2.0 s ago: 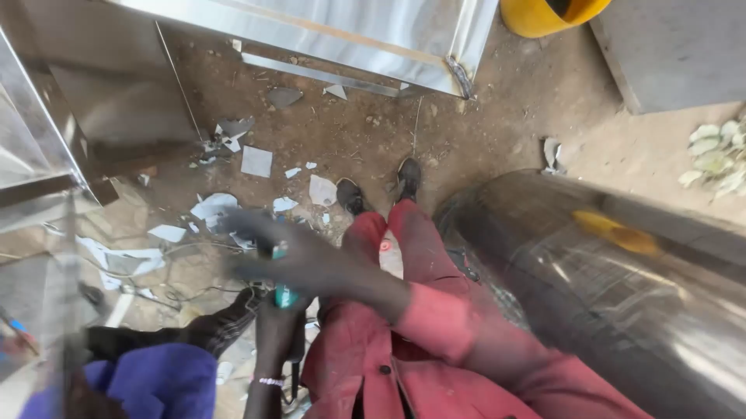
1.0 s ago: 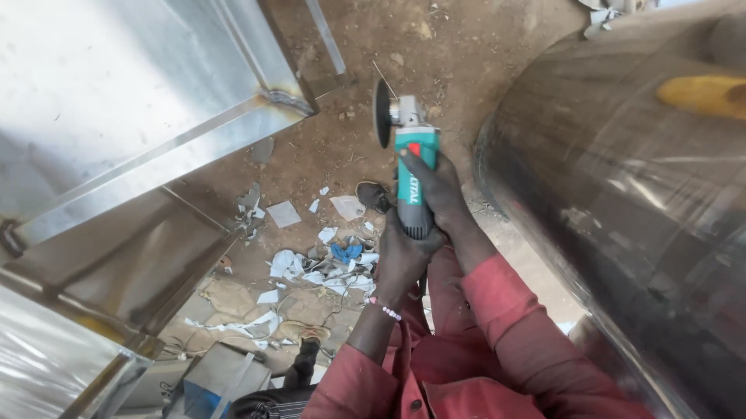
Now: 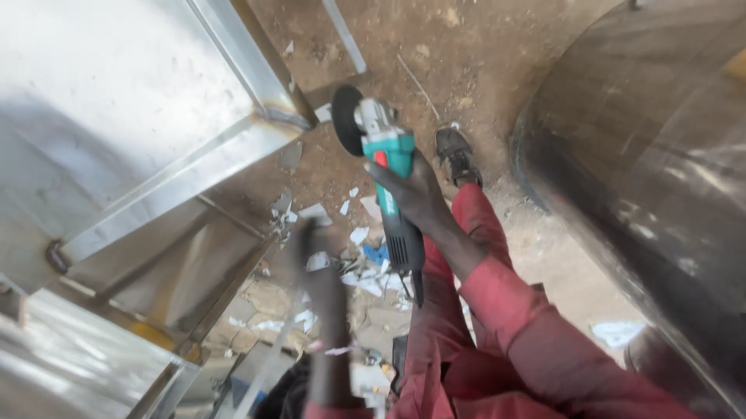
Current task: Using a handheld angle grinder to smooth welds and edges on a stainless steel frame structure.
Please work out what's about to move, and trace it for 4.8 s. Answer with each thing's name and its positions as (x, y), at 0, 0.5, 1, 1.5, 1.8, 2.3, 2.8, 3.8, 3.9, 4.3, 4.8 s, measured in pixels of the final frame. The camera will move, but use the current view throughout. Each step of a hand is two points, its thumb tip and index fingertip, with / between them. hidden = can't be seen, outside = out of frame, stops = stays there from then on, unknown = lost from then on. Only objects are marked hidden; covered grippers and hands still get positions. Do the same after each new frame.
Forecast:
teal angle grinder with red switch: (392, 175) (381, 158) (386, 158) (403, 150) (404, 153) (403, 155) (400, 154) (329, 201) (319, 195) (303, 199) (306, 192)
left hand: (318, 236)/(301, 220) (173, 116)/(128, 123) (183, 135)/(148, 131) (197, 125)/(162, 122) (198, 123)/(161, 117) (203, 125)/(165, 119) (201, 125)/(162, 117) (224, 111)/(185, 72) (222, 107)/(189, 67) (210, 109)/(191, 65) (205, 109)/(187, 65)
right hand: (369, 162)/(386, 158) (357, 146)/(379, 137) (363, 146)/(384, 138) (379, 141)/(398, 141) (380, 145)/(398, 142) (381, 148)/(393, 147) (378, 146)/(388, 144) (322, 191)/(326, 189) (310, 181)/(314, 181) (294, 187)/(302, 180) (295, 182)/(309, 174)

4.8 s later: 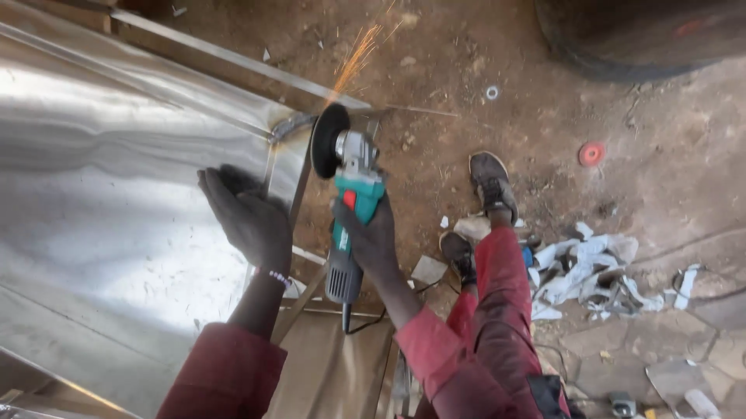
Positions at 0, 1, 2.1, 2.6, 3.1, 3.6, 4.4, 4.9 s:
teal angle grinder with red switch: (356, 207) (361, 202) (397, 219) (353, 199) (340, 197) (344, 195) (335, 193) (331, 193)
left hand: (241, 198)/(207, 170) (241, 202)/(211, 170) (241, 202)/(222, 171) (235, 200)/(209, 175) (232, 203)/(209, 175) stops
right hand: (334, 200)/(349, 191) (338, 193)/(351, 188) (361, 231)/(408, 215) (334, 224)/(381, 181) (311, 226)/(372, 172) (320, 216)/(372, 178) (318, 216)/(353, 181) (316, 216)/(356, 173)

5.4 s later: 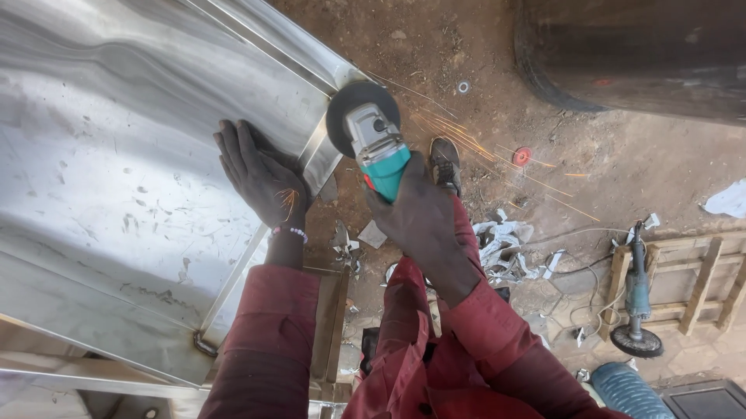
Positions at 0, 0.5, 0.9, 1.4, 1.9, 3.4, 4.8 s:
teal angle grinder with red switch: (386, 170) (391, 169) (403, 172) (407, 169) (389, 161) (411, 152) (408, 160)
left hand: (257, 154)/(239, 120) (257, 154)/(239, 120) (258, 153)/(240, 119) (258, 153)/(238, 119) (246, 157)/(224, 127) (242, 153)/(228, 129) (236, 189)/(208, 184)
right hand: (370, 193)/(407, 167) (369, 192)/(411, 170) (380, 191)/(424, 164) (382, 186)/(424, 162) (370, 185)/(408, 158) (393, 178)/(429, 137) (389, 184)/(426, 145)

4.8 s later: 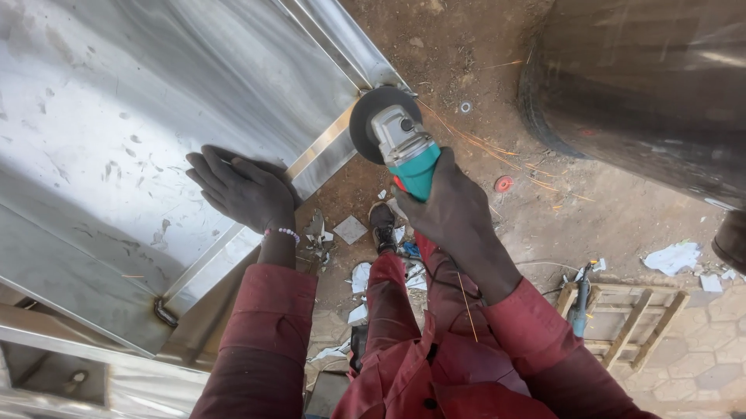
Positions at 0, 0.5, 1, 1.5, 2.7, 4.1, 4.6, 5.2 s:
teal angle grinder with red switch: (417, 172) (408, 166) (405, 161) (407, 161) (422, 156) (422, 162) (406, 173) (395, 162)
right hand: (396, 191)/(436, 162) (387, 188)/(423, 161) (380, 184)/(420, 156) (381, 184)/(419, 156) (401, 184)/(439, 152) (391, 188)/(435, 152) (370, 191)/(415, 161) (366, 176)/(406, 150)

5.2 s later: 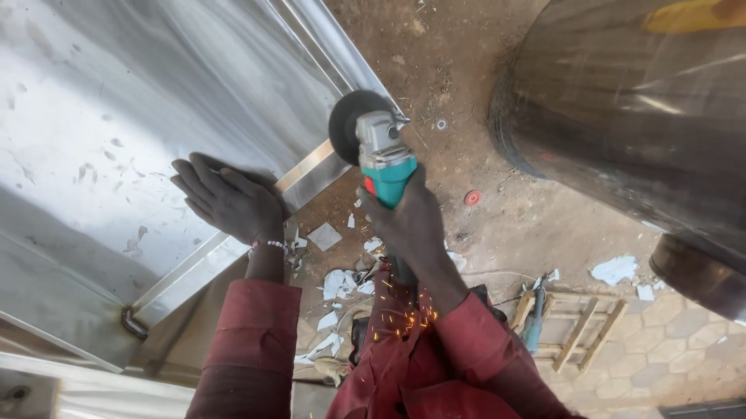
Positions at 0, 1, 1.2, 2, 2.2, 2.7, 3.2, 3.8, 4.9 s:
teal angle grinder with red switch: (388, 180) (381, 176) (376, 183) (385, 172) (374, 184) (388, 190) (416, 188) (421, 193) (421, 192)
right hand: (361, 193)/(398, 169) (360, 186)/(399, 162) (351, 197)/(394, 171) (362, 185)/(399, 159) (356, 200)/(388, 174) (366, 203)/(403, 178) (394, 210)/(431, 186) (399, 212)/(434, 190) (397, 210)/(436, 190)

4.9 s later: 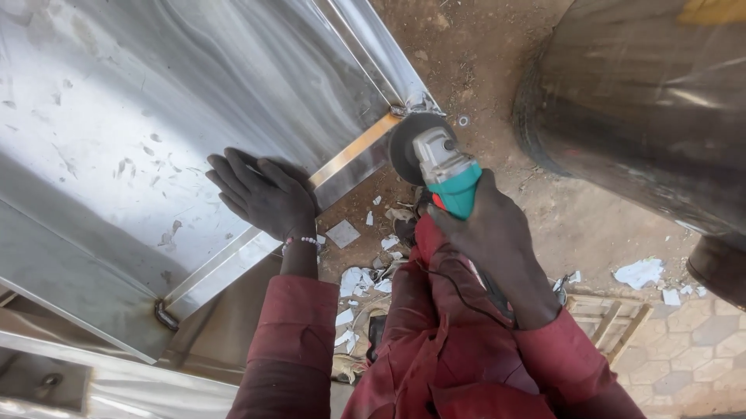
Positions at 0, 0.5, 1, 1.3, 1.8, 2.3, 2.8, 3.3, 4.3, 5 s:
teal angle grinder with red switch: (456, 192) (485, 187) (485, 182) (486, 185) (476, 175) (466, 174) (438, 182) (463, 179) (421, 190) (420, 182)
right hand: (431, 210)/(470, 190) (470, 203)/(506, 180) (459, 205)/(502, 174) (463, 209)/(495, 166) (450, 201)/(485, 147) (440, 200)/(475, 159) (407, 204)/(443, 171) (439, 195)/(474, 168) (402, 201)/(436, 182) (396, 187)/(434, 183)

